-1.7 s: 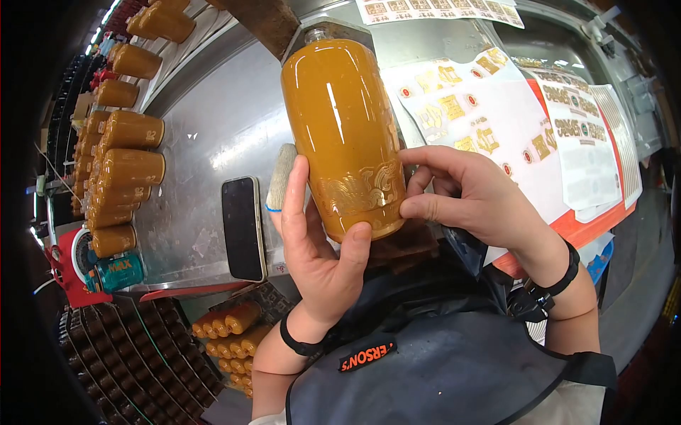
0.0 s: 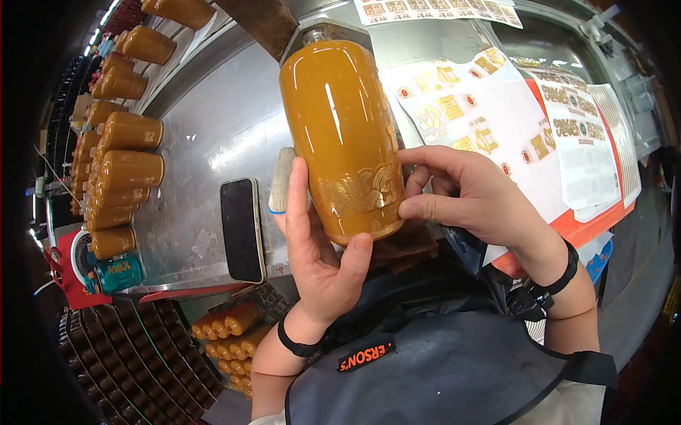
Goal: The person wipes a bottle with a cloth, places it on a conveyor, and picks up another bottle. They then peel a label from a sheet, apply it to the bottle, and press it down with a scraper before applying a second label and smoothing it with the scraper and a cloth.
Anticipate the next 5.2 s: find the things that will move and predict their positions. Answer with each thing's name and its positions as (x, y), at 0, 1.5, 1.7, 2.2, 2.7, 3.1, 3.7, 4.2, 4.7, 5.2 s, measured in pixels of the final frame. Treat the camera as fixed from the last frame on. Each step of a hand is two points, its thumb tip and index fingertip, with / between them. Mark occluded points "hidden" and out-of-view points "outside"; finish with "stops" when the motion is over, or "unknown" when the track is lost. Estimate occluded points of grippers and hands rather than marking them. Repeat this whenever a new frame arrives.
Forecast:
amber glazed bottle: (340, 138) (349, 137) (349, 136) (349, 134) (348, 135) (348, 134) (349, 134) (348, 135) (349, 135) (355, 133)
dark blue scraper: hidden (441, 229) (443, 237) (449, 234) (450, 229) (445, 226) (443, 238) (450, 227) (453, 220) (501, 150)
left hand: (365, 233)/(293, 162) (385, 257)/(380, 233) (389, 255)/(390, 236) (394, 258)/(397, 239) (397, 257)/(400, 235) (391, 261)/(383, 232) (393, 263)/(395, 240) (396, 265)/(393, 237) (389, 262)/(382, 235) (393, 259)/(405, 241)

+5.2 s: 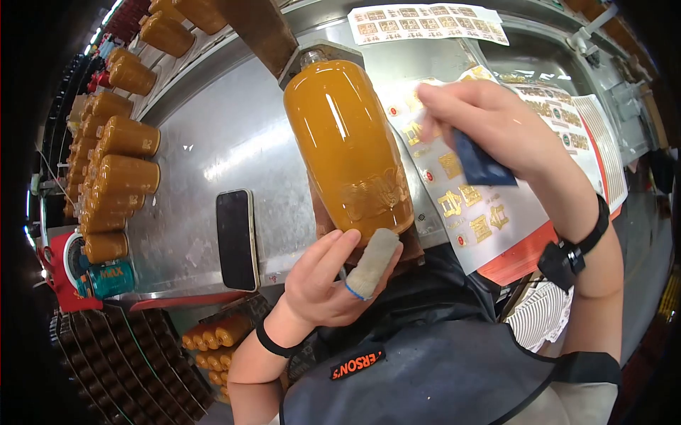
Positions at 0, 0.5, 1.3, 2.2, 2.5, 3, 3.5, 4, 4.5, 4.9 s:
dark blue scraper: (481, 163) (415, 133) (399, 147) (422, 128) (410, 139) (398, 160) (397, 166) (408, 158) (412, 160) (399, 173)
left hand: (382, 265)/(393, 248) (384, 273)/(393, 253) (356, 278)/(352, 256) (350, 275)/(350, 253) (350, 274)/(361, 260) (343, 272)/(357, 261) (336, 268)/(353, 259) (332, 266)/(354, 259) (324, 268)/(347, 260) (324, 265)/(349, 260)
right hand: (415, 96)/(429, 134) (320, 121)/(334, 104) (309, 135)/(331, 102) (331, 111)/(349, 108) (316, 116)/(333, 112) (313, 138)/(333, 118) (315, 137)/(342, 115) (322, 137)/(349, 117) (321, 144)/(352, 116) (314, 137)/(347, 109)

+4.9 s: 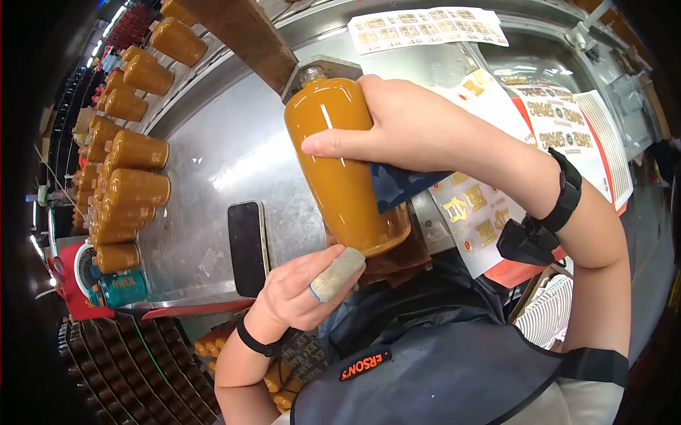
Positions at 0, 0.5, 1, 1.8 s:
dark blue scraper: (404, 183) (409, 185) (422, 165) (421, 174)
left hand: (335, 273)/(358, 268) (336, 273)/(359, 267) (338, 275)/(360, 267) (375, 260)/(400, 250)
right hand: (320, 152)/(352, 122) (340, 171)/(356, 106) (342, 155)/(359, 117) (334, 151)/(353, 120)

